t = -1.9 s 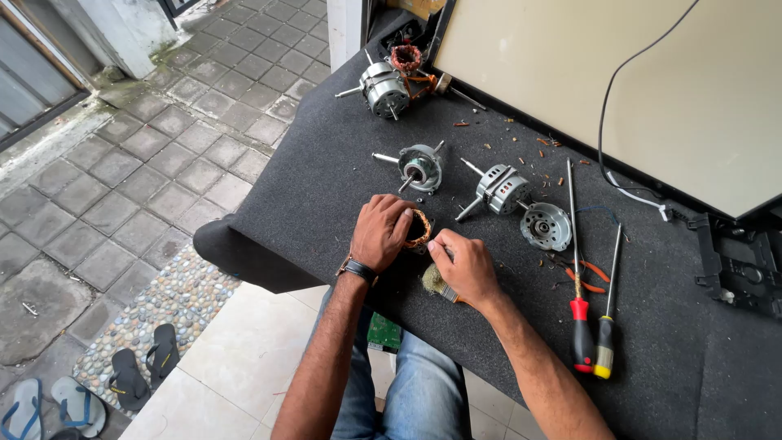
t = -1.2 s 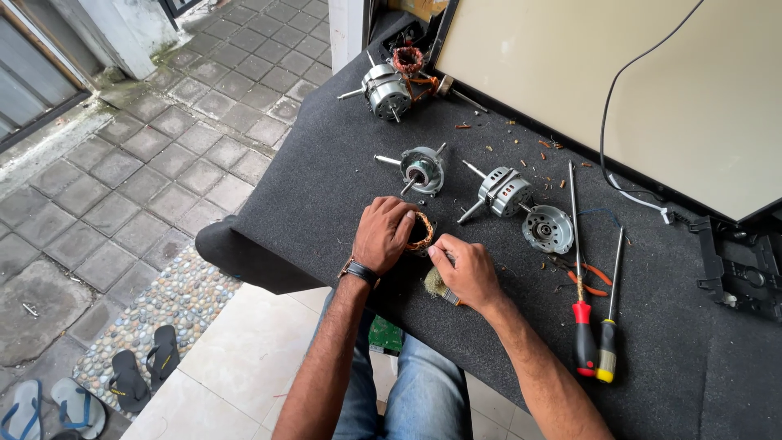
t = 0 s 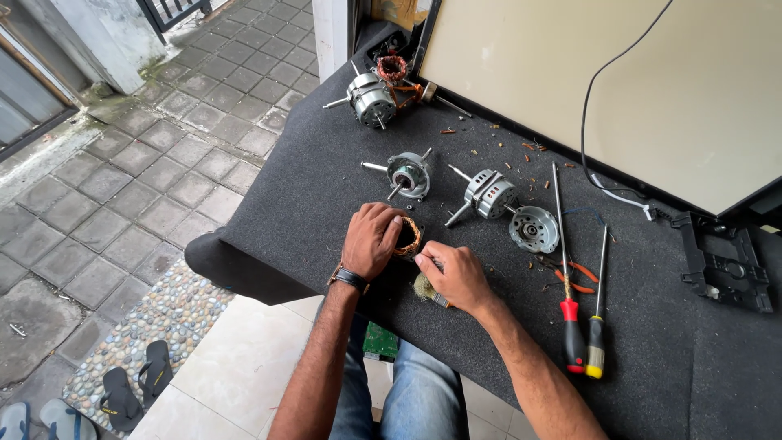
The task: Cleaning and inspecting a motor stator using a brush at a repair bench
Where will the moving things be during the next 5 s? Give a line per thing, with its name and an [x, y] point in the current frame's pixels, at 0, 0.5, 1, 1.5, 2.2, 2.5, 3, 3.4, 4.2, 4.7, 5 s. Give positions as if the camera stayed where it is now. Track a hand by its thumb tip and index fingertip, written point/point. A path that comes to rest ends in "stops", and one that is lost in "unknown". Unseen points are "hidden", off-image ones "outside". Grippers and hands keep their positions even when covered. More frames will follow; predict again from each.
small metal blade: [422, 255] [421, 252] [422, 251] [420, 253] [424, 249] [415, 255] [440, 230] [436, 233] [413, 248] stops
left hand: [400, 217]/[405, 217] [399, 217]/[405, 217] [400, 218]/[405, 217] [399, 217]/[404, 217] [400, 218]/[405, 217] [399, 218]/[404, 218] [422, 240]/[398, 212] [420, 252]/[399, 214] [398, 228]/[400, 218] stops
right hand: [420, 258]/[424, 268] [421, 253]/[424, 263] [423, 252]/[426, 261] [421, 255]/[423, 265] [423, 250]/[427, 262] [417, 255]/[421, 268] [441, 234]/[441, 241] [438, 237]/[438, 242] [416, 249]/[422, 259] [415, 250]/[420, 263] [419, 243]/[422, 259]

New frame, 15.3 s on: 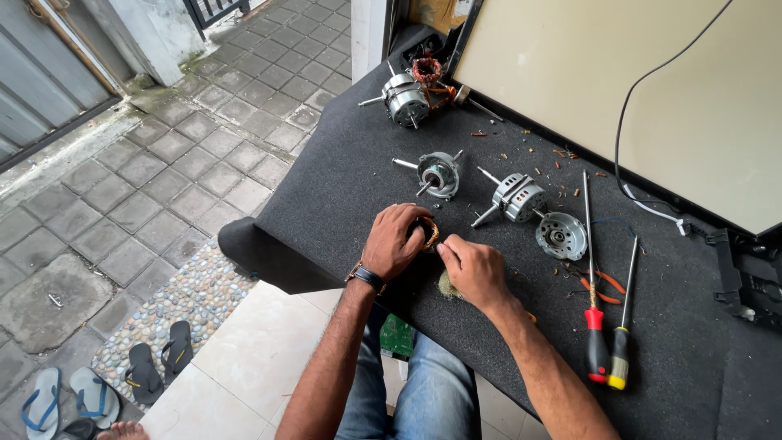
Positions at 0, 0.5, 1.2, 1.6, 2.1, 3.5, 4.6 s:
orange-handled paintbrush: [458, 291] [472, 291] [475, 288] [477, 285] stops

